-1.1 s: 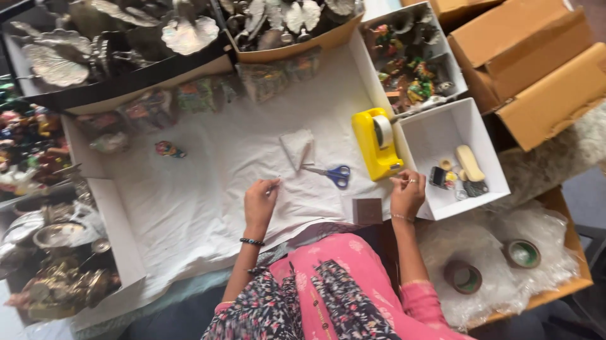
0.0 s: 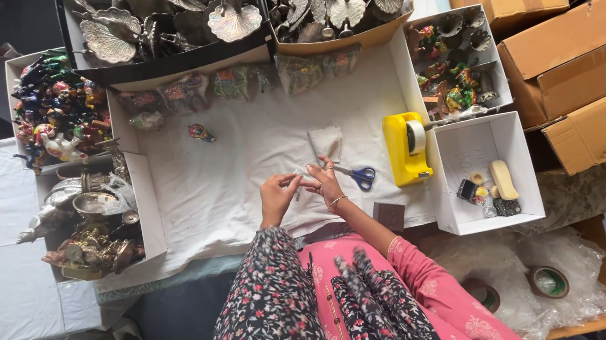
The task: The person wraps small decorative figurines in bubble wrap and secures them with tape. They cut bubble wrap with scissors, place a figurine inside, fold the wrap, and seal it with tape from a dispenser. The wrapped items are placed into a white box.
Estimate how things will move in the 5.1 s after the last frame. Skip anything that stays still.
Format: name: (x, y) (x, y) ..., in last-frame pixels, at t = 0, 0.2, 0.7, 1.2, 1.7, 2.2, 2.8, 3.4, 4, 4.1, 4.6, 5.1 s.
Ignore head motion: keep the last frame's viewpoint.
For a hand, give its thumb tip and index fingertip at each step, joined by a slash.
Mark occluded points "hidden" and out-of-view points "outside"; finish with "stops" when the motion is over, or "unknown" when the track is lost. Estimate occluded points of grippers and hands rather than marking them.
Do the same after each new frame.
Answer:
small figurine in clear plastic wrap: (297, 181) (296, 182) (292, 185) (313, 201) (298, 187) (300, 192) (299, 190) (298, 187) (298, 189) (297, 187) (309, 191) (315, 192)
left hand: (295, 177)/(294, 173) (297, 177)/(294, 174) (285, 177)/(281, 173) (298, 195)/(292, 190) (304, 198)/(297, 183) (306, 195)/(304, 183) (301, 189)/(302, 181) (302, 193)/(299, 178) (303, 188)/(303, 181) (302, 190)/(301, 182) (311, 194)/(309, 185) (319, 195)/(318, 187)
right hand: (312, 167)/(320, 156) (313, 168)/(321, 158) (319, 171)/(327, 159) (320, 174)/(320, 168) (312, 188)/(309, 179) (306, 189)/(308, 184) (313, 194)/(310, 188) (308, 191)/(306, 182) (307, 190)/(309, 189) (307, 191)/(307, 190) (403, 169)/(406, 158) (431, 160)/(430, 162)

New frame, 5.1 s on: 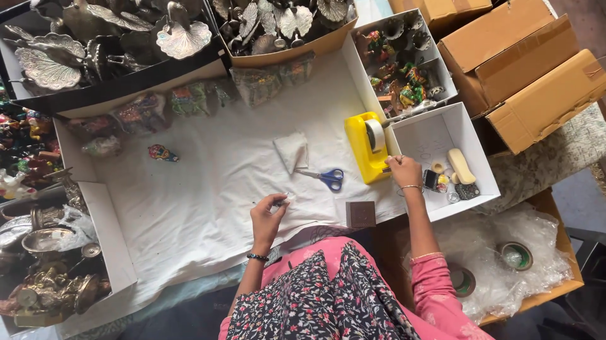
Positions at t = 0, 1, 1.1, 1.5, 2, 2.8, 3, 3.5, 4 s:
small figurine in clear plastic wrap: (282, 201) (278, 199) (278, 198) (278, 196) (275, 196) (268, 193) stops
left hand: (287, 203)/(284, 195) (281, 200)/(278, 194) (281, 199)/(278, 194) (281, 198)/(277, 193) (277, 198)/(276, 189) (265, 199)/(262, 185) (265, 199)/(261, 183) (269, 205)/(267, 186) (262, 210)/(270, 189)
right hand: (389, 157)/(389, 159) (387, 178)/(399, 169) (387, 177)/(399, 168) (397, 182)/(405, 171) (318, 184)/(309, 184) (299, 180)/(288, 189) (300, 179)/(288, 189) stops

